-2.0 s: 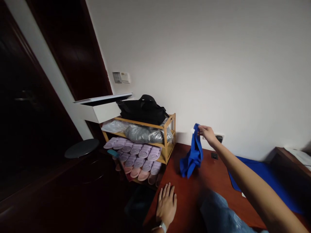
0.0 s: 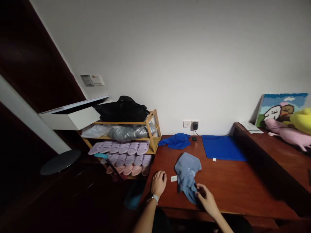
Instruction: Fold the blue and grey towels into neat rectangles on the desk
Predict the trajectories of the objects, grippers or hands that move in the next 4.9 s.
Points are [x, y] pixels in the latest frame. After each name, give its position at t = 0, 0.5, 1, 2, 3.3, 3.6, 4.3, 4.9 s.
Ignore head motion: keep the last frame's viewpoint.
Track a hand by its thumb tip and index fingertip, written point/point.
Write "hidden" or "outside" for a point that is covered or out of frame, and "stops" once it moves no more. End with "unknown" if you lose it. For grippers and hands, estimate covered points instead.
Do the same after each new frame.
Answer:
grey-blue towel with lettering: [188, 176] [192, 181] [207, 212] [246, 229] [200, 186] [198, 184] [197, 181] [197, 181]
left hand: [165, 176]/[167, 174] [181, 196]/[186, 193] [145, 161]/[141, 168] [139, 164]/[133, 164] [148, 190]/[145, 194] unknown
right hand: [197, 192]/[195, 185] [212, 204]/[210, 205] [271, 199]/[267, 192] outside/[310, 194] [263, 214]/[256, 208] [267, 210]/[259, 204] [226, 169]/[226, 162] [230, 169]/[231, 162]

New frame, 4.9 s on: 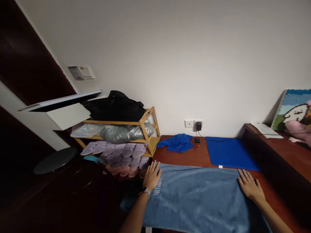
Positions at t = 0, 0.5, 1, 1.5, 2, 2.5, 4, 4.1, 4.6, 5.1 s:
left hand: [160, 170]/[159, 162] [155, 170]/[156, 163] [156, 170]/[157, 162] [157, 166]/[159, 163] [157, 162]/[155, 162] [154, 161]/[156, 157] [161, 166]/[161, 160] stops
right hand: [240, 179]/[240, 170] [194, 179]/[191, 169] [191, 181]/[189, 172] [191, 179]/[190, 170] [231, 178]/[230, 170] [231, 179]/[233, 170] [198, 175]/[198, 167] [213, 175]/[213, 168] [239, 177]/[240, 168] [239, 177]/[239, 168]

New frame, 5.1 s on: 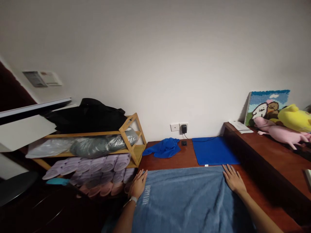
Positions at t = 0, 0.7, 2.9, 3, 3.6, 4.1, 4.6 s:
grey-blue towel with lettering: [187, 201] [187, 201] [191, 200] [186, 201] [160, 212] [156, 206] [153, 211]
left hand: [146, 175]/[147, 170] [150, 183]/[151, 175] [254, 231]/[253, 224] [240, 227]/[237, 219] outside outside outside
right hand: [224, 174]/[223, 166] [221, 176]/[219, 168] [232, 164]/[233, 167] [228, 161]/[229, 163] [148, 164]/[145, 164] [142, 177]/[138, 176] [141, 177]/[141, 175]

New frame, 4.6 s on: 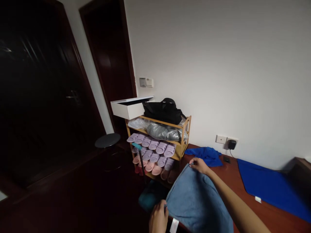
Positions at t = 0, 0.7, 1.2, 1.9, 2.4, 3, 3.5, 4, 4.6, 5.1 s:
grey-blue towel with lettering: [197, 199] [223, 212] outside outside [250, 216] [219, 205] [220, 206] [220, 206] [221, 203] [214, 201]
left hand: [164, 207]/[168, 204] [181, 196]/[186, 193] [208, 174]/[217, 179] outside [222, 216]/[213, 208] [191, 208]/[186, 209] [184, 210]/[185, 212] [200, 173]/[201, 171] [199, 170]/[199, 165] [195, 165]/[196, 165]
right hand: [190, 165]/[190, 164] [262, 178]/[251, 173] outside outside [236, 160]/[232, 157] outside/[247, 226] outside/[252, 224] [240, 183]/[237, 180] [244, 184]/[239, 180] [236, 187]/[235, 180]

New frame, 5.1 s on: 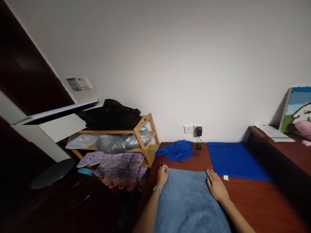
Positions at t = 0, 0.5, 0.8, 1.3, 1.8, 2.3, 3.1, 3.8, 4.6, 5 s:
left hand: [166, 170]/[168, 169] [176, 177]/[176, 169] [175, 177]/[173, 167] [191, 178]/[189, 169] [171, 174]/[168, 166] [206, 182]/[204, 173] [169, 177]/[167, 168] [170, 191]/[168, 179] [198, 222]/[196, 202] [165, 221]/[162, 203]

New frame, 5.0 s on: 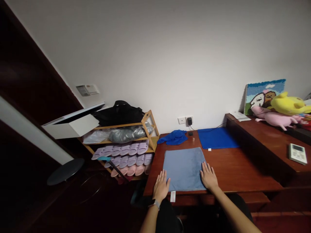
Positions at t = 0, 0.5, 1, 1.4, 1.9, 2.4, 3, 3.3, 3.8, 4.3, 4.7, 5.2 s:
left hand: [169, 180]/[166, 171] [196, 178]/[194, 167] [167, 186]/[165, 177] [167, 185]/[168, 175] [197, 173]/[194, 165] [165, 181]/[162, 173] [192, 166]/[190, 158] [182, 165]/[179, 159] [169, 167]/[164, 161] [185, 156]/[183, 150] [176, 155]/[173, 150] [180, 154]/[178, 148]
right hand: [201, 172]/[203, 165] [203, 181]/[203, 172] [204, 181]/[204, 172] [202, 176]/[203, 168] [202, 175]/[203, 167] [202, 173]/[203, 166] [199, 166]/[200, 159] [199, 166]/[200, 159] [197, 157]/[198, 151] [196, 155]/[197, 150] stops

